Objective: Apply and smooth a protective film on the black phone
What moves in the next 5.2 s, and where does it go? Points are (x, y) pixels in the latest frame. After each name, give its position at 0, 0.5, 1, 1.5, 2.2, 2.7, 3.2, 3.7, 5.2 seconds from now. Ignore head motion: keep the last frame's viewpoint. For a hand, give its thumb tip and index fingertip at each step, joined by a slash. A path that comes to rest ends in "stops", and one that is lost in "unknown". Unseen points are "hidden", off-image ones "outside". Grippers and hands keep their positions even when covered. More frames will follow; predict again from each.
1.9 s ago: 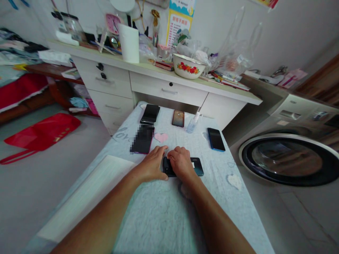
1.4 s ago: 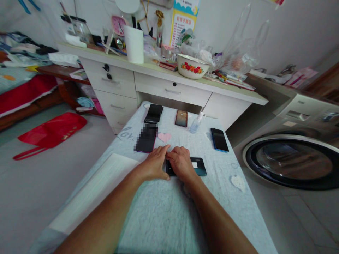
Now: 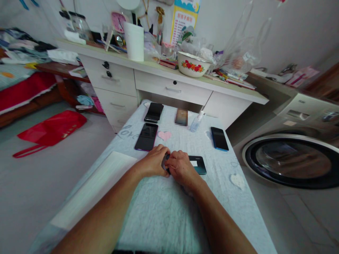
left hand: (167, 176)/(171, 157) (166, 175)/(171, 158) (160, 170)/(171, 159) (162, 165)/(170, 158) (163, 163)/(169, 158) (164, 163)/(169, 158) (164, 163)/(170, 158) (164, 163)/(170, 158) (164, 171)/(170, 158)
right hand: (169, 167)/(165, 168) (168, 168)/(165, 170) (170, 173)/(166, 177) (168, 170)/(165, 172) (173, 166)/(169, 168) (172, 169)/(169, 171) (172, 161)/(171, 161) (174, 160)/(173, 160) (176, 162)/(174, 163)

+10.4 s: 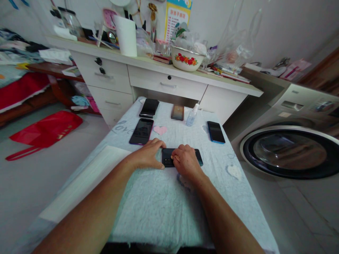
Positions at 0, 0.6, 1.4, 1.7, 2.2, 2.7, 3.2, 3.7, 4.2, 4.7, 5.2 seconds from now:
left hand: (162, 167)/(166, 151) (162, 167)/(166, 151) (162, 167)/(166, 151) (162, 167)/(166, 151) (162, 167)/(166, 151) (162, 167)/(166, 151) (162, 167)/(166, 151) (162, 167)/(166, 151) (162, 167)/(166, 151) (161, 167)/(166, 151) (156, 159)/(166, 151)
right hand: (174, 156)/(172, 157) (173, 161)/(171, 163) (174, 158)/(172, 159) (174, 159)/(173, 160) (175, 160)/(173, 161) (174, 158)/(174, 159) (173, 161)/(172, 163) (168, 158)/(167, 159) (166, 162)/(164, 164) (178, 160)/(175, 162) (168, 157)/(165, 158)

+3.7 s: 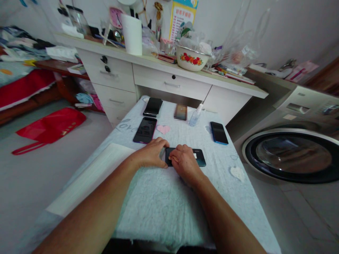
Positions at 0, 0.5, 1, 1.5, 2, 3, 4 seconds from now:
left hand: (165, 166)/(169, 150) (165, 166)/(169, 150) (164, 166)/(169, 150) (159, 158)/(169, 150) (160, 154)/(169, 150) (159, 155)/(168, 150) (160, 158)/(168, 151)
right hand: (171, 157)/(170, 159) (169, 161)/(168, 163) (181, 160)/(178, 162) (171, 157)/(168, 158) (167, 159)/(165, 161) (173, 164)/(171, 166) (182, 166)/(180, 166)

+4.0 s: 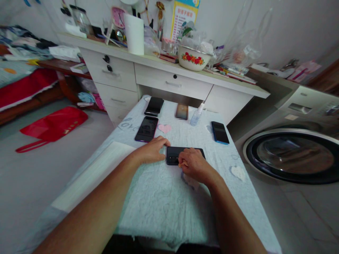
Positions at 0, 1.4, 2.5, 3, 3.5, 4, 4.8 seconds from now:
left hand: (162, 156)/(170, 149) (167, 164)/(170, 149) (168, 167)/(171, 149) (169, 166)/(171, 149) (169, 164)/(171, 149) (171, 162)/(172, 146) (174, 158)/(172, 146)
right hand: (183, 164)/(181, 165) (186, 155)/(185, 156) (192, 154)/(191, 156) (185, 157)/(183, 159) (192, 149)/(188, 149) (190, 155)/(188, 156) (192, 160)/(190, 156)

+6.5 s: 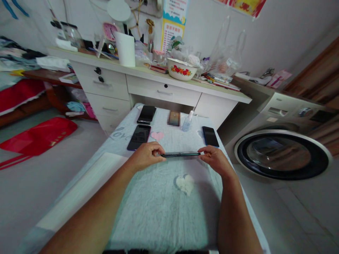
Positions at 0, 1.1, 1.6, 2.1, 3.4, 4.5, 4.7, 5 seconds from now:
black phone with dark teal back: (181, 155) (178, 158) (176, 160) stops
left hand: (165, 160)/(163, 157) (163, 150)/(163, 150) (162, 154)/(162, 153) (163, 162)/(162, 151) (160, 170)/(163, 154) stops
right hand: (199, 156)/(198, 153) (195, 151)/(195, 154) (194, 154)/(193, 157) (192, 155)/(191, 154) (189, 154)/(186, 155) (191, 153)/(188, 154) stops

